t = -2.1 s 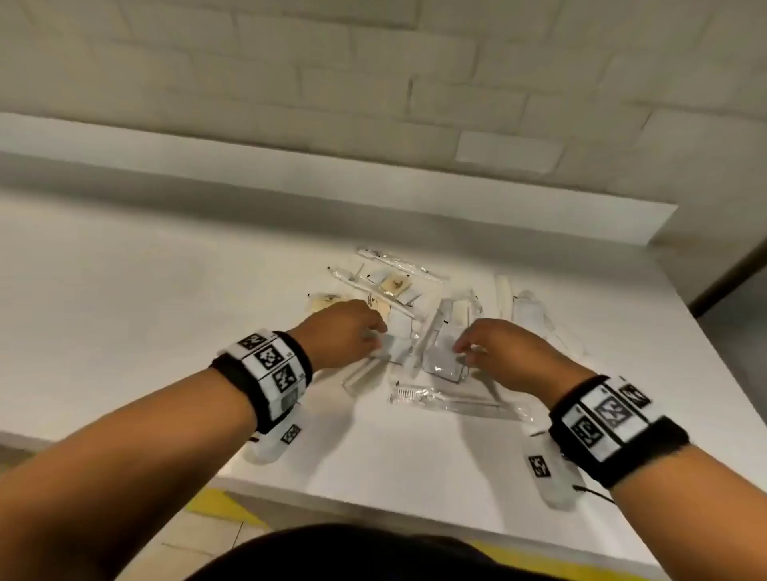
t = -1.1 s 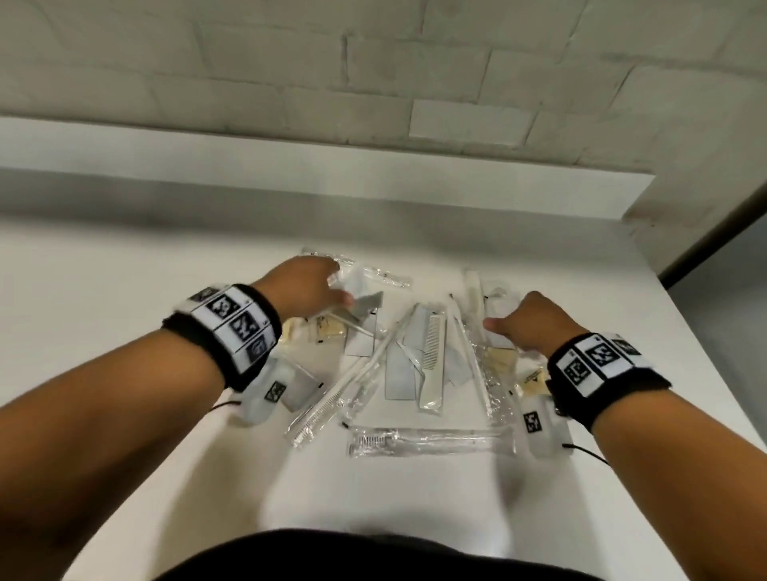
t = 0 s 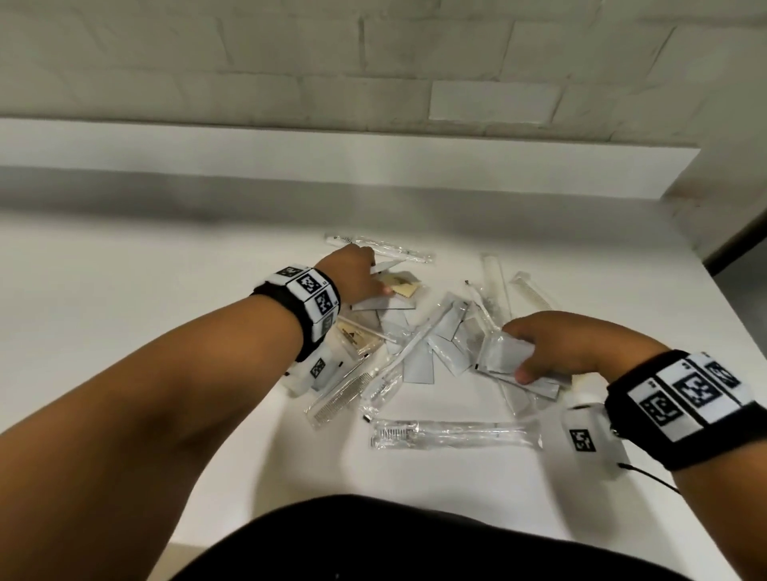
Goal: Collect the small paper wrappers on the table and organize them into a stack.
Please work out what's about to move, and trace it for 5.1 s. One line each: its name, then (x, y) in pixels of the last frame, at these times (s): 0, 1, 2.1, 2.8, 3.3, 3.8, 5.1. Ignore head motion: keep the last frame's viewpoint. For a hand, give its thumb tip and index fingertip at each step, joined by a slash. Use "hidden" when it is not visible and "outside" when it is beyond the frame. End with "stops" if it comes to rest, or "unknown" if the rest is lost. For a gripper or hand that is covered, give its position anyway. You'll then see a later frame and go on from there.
stack of white printed sachets: (513, 362) (470, 306) (196, 302) (210, 304) (249, 265) (240, 248) (301, 239)
left hand: (390, 290)/(370, 279) (406, 302)/(377, 293) (216, 304)/(224, 287) (236, 310)/(245, 297) (259, 275)/(279, 262) (257, 264)/(274, 243) (327, 255)/(331, 232)
right hand: (515, 381)/(513, 357) (463, 312)/(473, 303) (286, 390)/(304, 333) (291, 392)/(310, 350) (259, 259)/(274, 257) (304, 259)/(264, 246) (410, 265)/(402, 244)

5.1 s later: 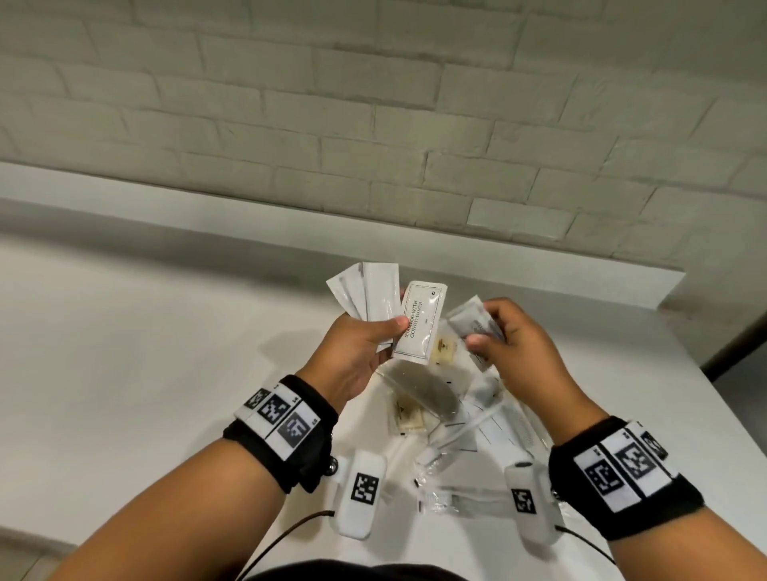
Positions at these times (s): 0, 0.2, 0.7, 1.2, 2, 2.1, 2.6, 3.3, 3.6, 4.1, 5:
stack of white printed sachets: (386, 307) (400, 310) (422, 330) (416, 344) (367, 320) (399, 324) (389, 330) (432, 352) (397, 333) (432, 336) (386, 330)
left hand: (407, 321)/(409, 304) (416, 326)/(416, 312) (429, 344)/(430, 329) (412, 340)/(420, 345) (379, 331)/(384, 320) (392, 333)/(398, 321) (381, 333)/(390, 325) (361, 322)/(362, 302) (370, 310)/(383, 308) (365, 333)/(365, 322) (368, 292)/(388, 298)
right hand: (470, 337)/(466, 320) (479, 308)/(473, 301) (468, 349)/(460, 326) (441, 356)/(433, 335) (443, 338)/(437, 324) (430, 326)/(425, 311) (406, 333)/(395, 318) (425, 366)/(419, 348) (395, 331)/(390, 309) (423, 337)/(420, 317) (377, 331)/(371, 311)

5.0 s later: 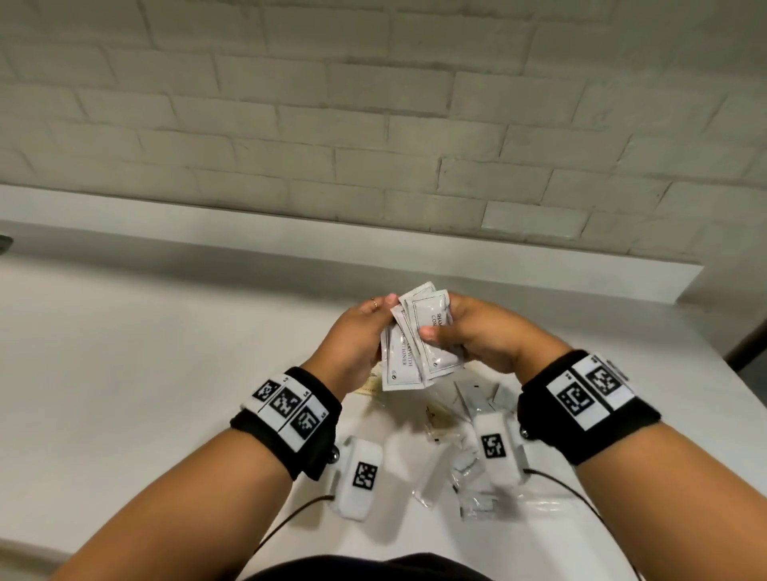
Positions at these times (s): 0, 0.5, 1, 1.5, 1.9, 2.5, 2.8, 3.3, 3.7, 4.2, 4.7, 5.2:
stack of white printed sachets: (419, 338) (420, 331) (400, 337) (410, 337) (412, 347) (395, 324) (394, 319) (399, 315) (389, 290) (386, 280) (390, 273) (391, 267)
left hand: (400, 300)/(419, 306) (394, 308)/(396, 292) (414, 325)/(426, 310) (410, 286)/(449, 310) (414, 291)/(447, 317) (408, 298)/(417, 282) (405, 286)/(403, 266) (394, 289)/(393, 290) (378, 284)/(375, 285) (375, 271)/(366, 268) (373, 280)/(373, 270) (380, 277)/(373, 263)
right hand: (413, 339)/(403, 319) (416, 321)/(403, 309) (386, 341)/(415, 285) (401, 393)/(407, 261) (401, 405)/(411, 263) (426, 297)/(433, 280) (408, 312)/(408, 325) (404, 314)/(400, 317) (400, 283)/(403, 283) (400, 279)/(404, 281) (398, 288)/(403, 268) (404, 277)/(400, 260)

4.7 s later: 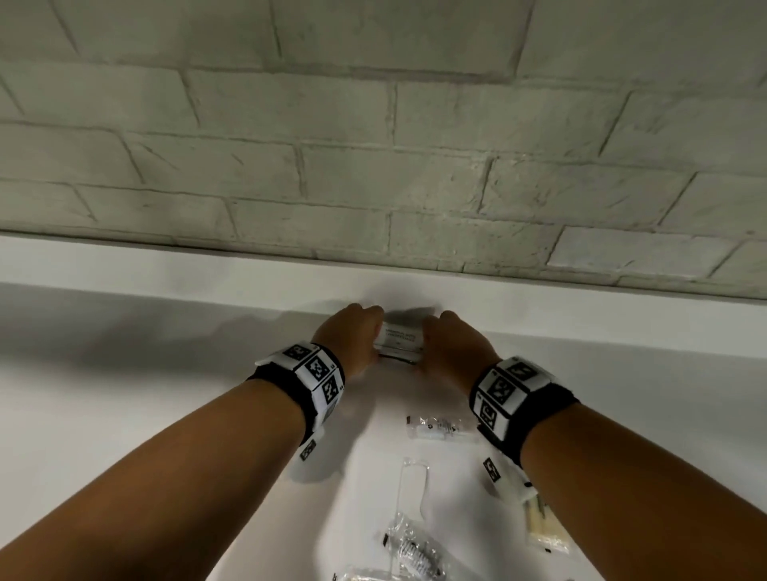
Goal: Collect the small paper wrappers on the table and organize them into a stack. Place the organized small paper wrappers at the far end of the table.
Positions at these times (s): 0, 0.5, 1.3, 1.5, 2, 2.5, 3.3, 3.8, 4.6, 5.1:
toothbrush in clear wrapper: (446, 428) (446, 428) outside outside stops
left hand: (376, 353)/(374, 337) (387, 346)/(374, 323) (459, 522)/(469, 506) outside outside outside outside outside outside outside
right hand: (415, 365)/(421, 325) (424, 344)/(415, 311) (583, 566)/(546, 531) outside outside outside outside outside outside outside

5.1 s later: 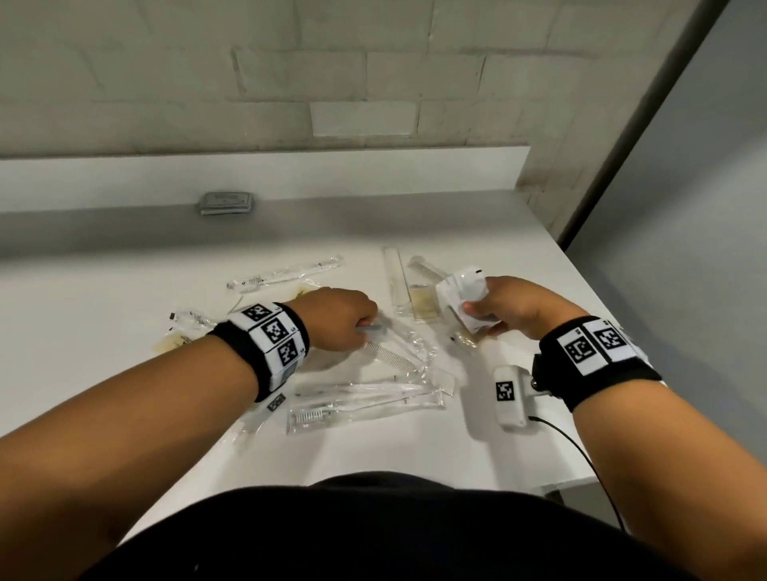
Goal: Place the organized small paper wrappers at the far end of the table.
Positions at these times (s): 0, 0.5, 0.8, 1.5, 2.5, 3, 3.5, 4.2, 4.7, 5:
stack of slim white paper wrappers: (467, 298) (340, 268) (299, 272) (243, 274) (287, 270) (318, 276) (316, 263) (297, 262) (353, 229) (306, 238)
left hand: (365, 336)/(355, 333) (309, 229)/(358, 240) (314, 275)/(321, 259) (261, 292)/(259, 265) (301, 280)/(310, 268) (329, 287)/(336, 274) (321, 265)/(327, 252) (318, 267)/(316, 249) (294, 264)/(299, 249) (293, 231)/(312, 247)
right hand: (462, 309)/(457, 307) (351, 274)/(348, 256) (308, 278)/(326, 259) (301, 253)/(274, 239) (304, 270)/(303, 271) (330, 271)/(337, 275) (330, 261)/(328, 251) (349, 248)/(342, 242) (341, 236)/(339, 228) (309, 235)/(292, 227)

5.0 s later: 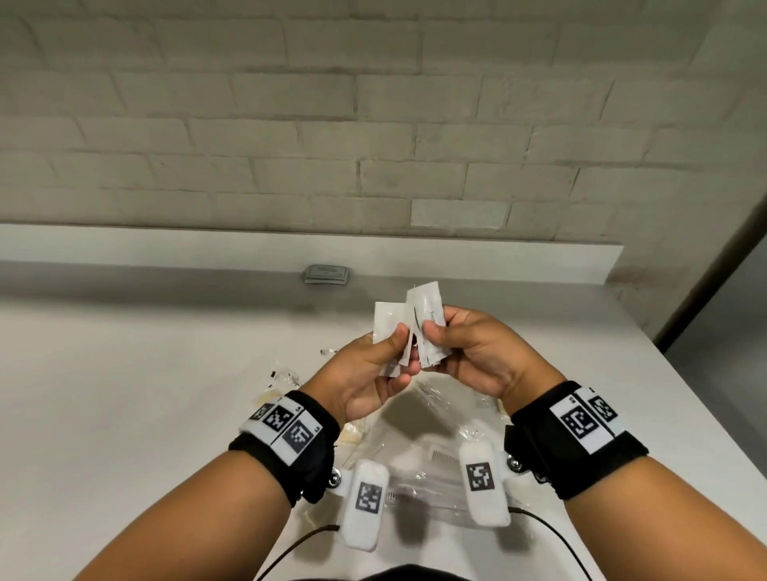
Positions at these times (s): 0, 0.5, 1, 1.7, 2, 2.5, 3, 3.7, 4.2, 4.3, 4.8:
stack of slim white paper wrappers: (415, 328) (421, 338) (427, 356) (399, 345) (366, 340) (364, 356) (324, 317) (323, 330) (322, 298) stops
left hand: (404, 321)/(417, 336) (425, 339)/(417, 356) (391, 327)/(398, 353) (392, 340)/(393, 337) (377, 325)/(393, 320) (381, 356)/(388, 351) (327, 286)/(335, 292) (315, 338)/(315, 319) (314, 309)/(314, 297) (315, 306)/(317, 293) (307, 307)/(309, 300)
right hand: (419, 327)/(402, 316) (421, 334)/(413, 326) (413, 357)/(408, 346) (402, 351)/(392, 345) (362, 348)/(380, 328) (363, 399)/(349, 308) (345, 317)/(345, 328) (326, 326)/(329, 325) (324, 312)/(328, 302) (322, 310)/(327, 299) (327, 301)/(326, 295)

